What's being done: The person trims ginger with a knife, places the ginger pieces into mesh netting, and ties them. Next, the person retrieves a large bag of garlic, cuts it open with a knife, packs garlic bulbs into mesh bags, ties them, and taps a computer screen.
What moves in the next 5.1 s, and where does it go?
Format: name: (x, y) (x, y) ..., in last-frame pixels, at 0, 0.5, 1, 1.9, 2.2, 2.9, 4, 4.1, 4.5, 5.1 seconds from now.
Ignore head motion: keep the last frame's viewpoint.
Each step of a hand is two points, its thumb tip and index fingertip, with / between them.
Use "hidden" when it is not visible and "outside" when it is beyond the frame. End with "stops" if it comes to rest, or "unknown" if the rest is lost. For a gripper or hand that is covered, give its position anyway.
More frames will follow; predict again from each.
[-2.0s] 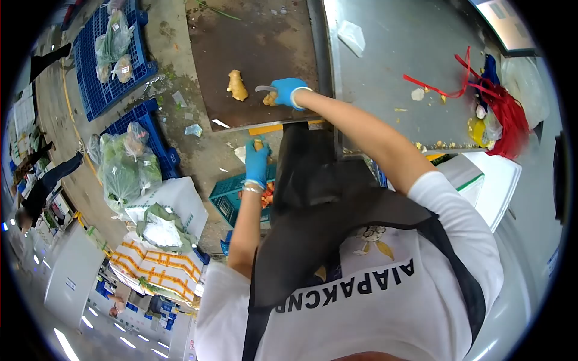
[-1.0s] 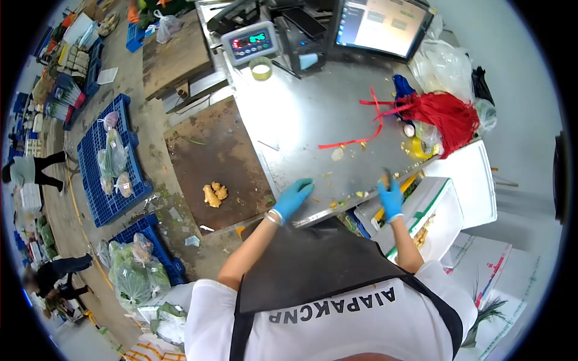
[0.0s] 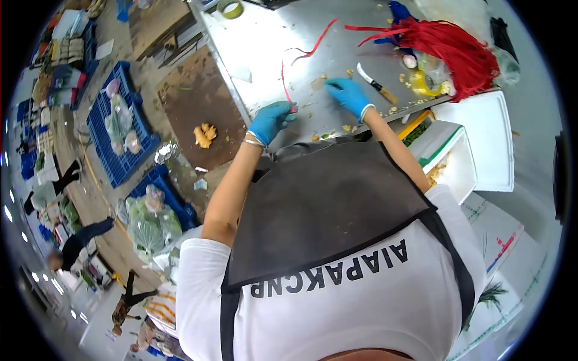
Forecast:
red mesh net bag: (291, 61) (286, 97) (278, 100) (282, 102) (279, 97) (297, 91) (301, 93) (301, 98) (305, 101) (292, 104)
left hand: (288, 105)/(293, 105) (245, 108)/(248, 107) (253, 96)/(257, 104) (277, 108)/(278, 113) (256, 109)/(257, 116) (271, 107)/(273, 113) (289, 103)/(284, 106) (285, 102)/(282, 106) (277, 99)/(279, 97) (264, 93)/(269, 96)
right hand: (326, 89)/(328, 82) (317, 96)/(313, 101) (274, 109)/(277, 99) (284, 96)/(282, 105) (307, 72)/(298, 77) (314, 60)/(312, 70) (311, 56)/(298, 52) (307, 58)/(293, 52) (320, 82)/(322, 79) (311, 90)/(305, 83)

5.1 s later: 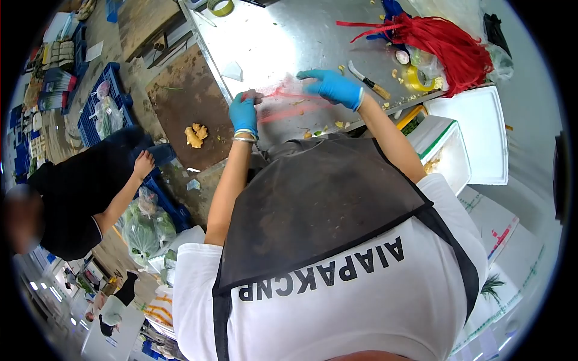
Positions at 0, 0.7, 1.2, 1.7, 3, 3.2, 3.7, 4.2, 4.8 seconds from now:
large ginger piece: (192, 137) (192, 137) (192, 137) (192, 138) (296, 161) (278, 120) (276, 78) (302, 76) (302, 125)
small knobbly ginger piece: (201, 132) (201, 132) (201, 132) (201, 132) (276, 148) (262, 127) (284, 66) (310, 70) hidden
red mesh net bag: (284, 102) (266, 109) (213, 158) (193, 135) (281, 128) (281, 119) (276, 75) (302, 98) (298, 109)
left hand: (255, 91)/(260, 94) (242, 104)/(243, 103) (200, 164)/(203, 165) (186, 144)/(187, 142) (265, 130)/(282, 124) (251, 118)/(267, 108) (224, 77)/(239, 71) (254, 86)/(270, 78) (299, 95)/(305, 100)
right hand: (304, 87)/(298, 80) (284, 96)/(283, 83) (218, 148)/(218, 152) (194, 120)/(195, 118) (287, 88)/(290, 105) (313, 103)/(312, 113) (316, 50)/(295, 46) (302, 108)/(289, 98) (367, 8)/outside

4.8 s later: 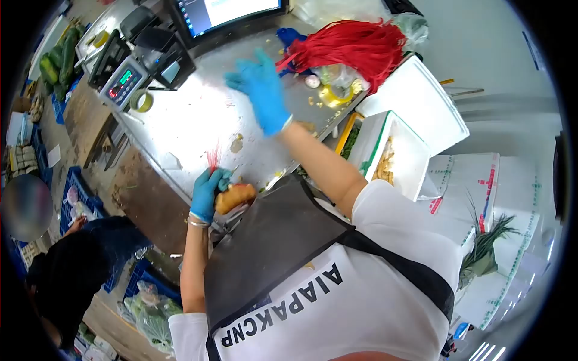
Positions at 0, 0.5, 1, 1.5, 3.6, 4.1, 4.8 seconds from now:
large ginger piece: (235, 197) (226, 192) (216, 186) hidden hidden hidden hidden
red mesh net bag: (226, 185) (202, 177) (214, 172) (206, 172) (250, 317) hidden hidden
left hand: (222, 173)/(228, 174) (183, 174)/(183, 173) (197, 155)/(200, 148) (221, 180)/(222, 177) (252, 304)/(251, 300) (184, 210)/(181, 209) (210, 169)/(210, 170)
right hand: (234, 74)/(236, 60) (239, 186)/(244, 194) (217, 147)/(222, 153) (216, 187)/(215, 179) (182, 221)/(186, 216) (202, 146)/(203, 143) (172, 6)/outside

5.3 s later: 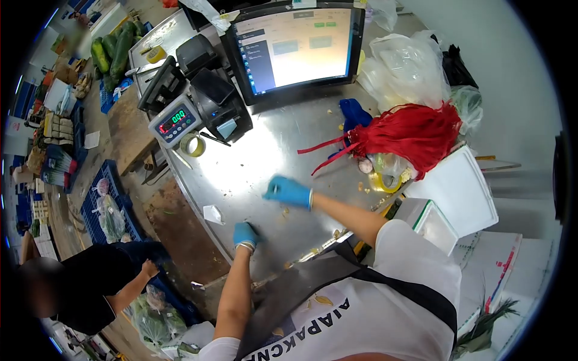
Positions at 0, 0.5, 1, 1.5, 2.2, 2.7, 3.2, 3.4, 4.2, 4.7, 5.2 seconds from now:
curved knife with wooden handle: (334, 205) (334, 205) (334, 205) (334, 205) (334, 205) (333, 207) (357, 338) outside outside outside outside
left hand: (259, 233)/(252, 231) (264, 239)/(254, 232) (259, 234)/(250, 229) (255, 224)/(250, 226) (257, 233)/(252, 233) (261, 233)/(252, 232) (316, 269)/(317, 263) (373, 322)/(376, 318) outside outside outside
right hand: (266, 199)/(270, 193) (311, 252)/(303, 231) (441, 153)/(455, 160) (402, 95)/(401, 86) (442, 123)/(440, 115) (337, 218)/(337, 209) (358, 341)/(358, 337) outside/(359, 358) outside outside outside

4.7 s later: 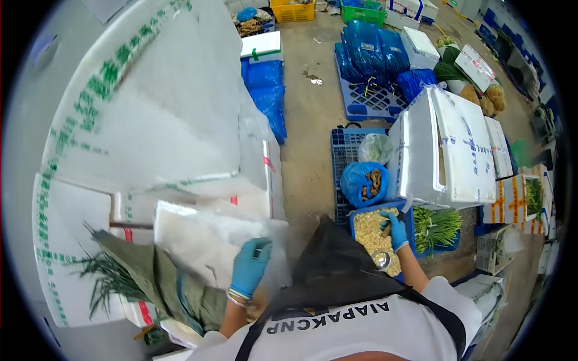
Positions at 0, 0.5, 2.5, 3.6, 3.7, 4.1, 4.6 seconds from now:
curved knife with wooden handle: (401, 217) (353, 90) outside hidden hidden hidden (259, 4)
large bag of garlic: hidden hidden outside (252, 6) stops
left hand: (269, 248)/(268, 241) (285, 109)/(285, 108) (268, 3)/(270, 5) (253, 15)/(259, 18) (252, 17)/(257, 19) (257, 18)/(258, 19) (265, 19)/(266, 19)
right hand: (389, 213)/(383, 214) (343, 88)/(339, 91) outside (247, 13)/(250, 14) (247, 15)/(248, 17) (246, 8)/(245, 9) (258, 4)/(259, 4)

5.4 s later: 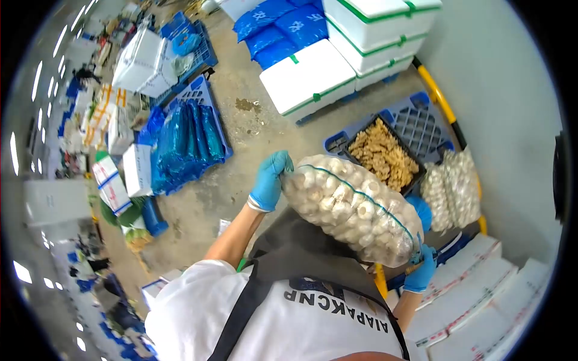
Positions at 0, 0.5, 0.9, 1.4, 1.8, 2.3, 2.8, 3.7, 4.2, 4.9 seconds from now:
curved knife with wooden handle: (420, 253) (299, 121) (225, 15) (173, 8) outside outside outside outside outside outside
large bag of garlic: (352, 208) (186, 104) (154, 43) (134, 22) (139, 5) outside outside outside outside outside
left hand: (286, 159)/(290, 171) (170, 103)/(172, 111) (147, 67)/(147, 69) (128, 61)/(130, 61) (132, 36)/(134, 35) (141, 22)/(144, 20) (139, 14)/(141, 13) outside outside outside
right hand: (426, 247)/(427, 257) (299, 117)/(299, 120) (221, 24)/(221, 23) (170, 14)/(170, 13) outside outside outside outside outside outside

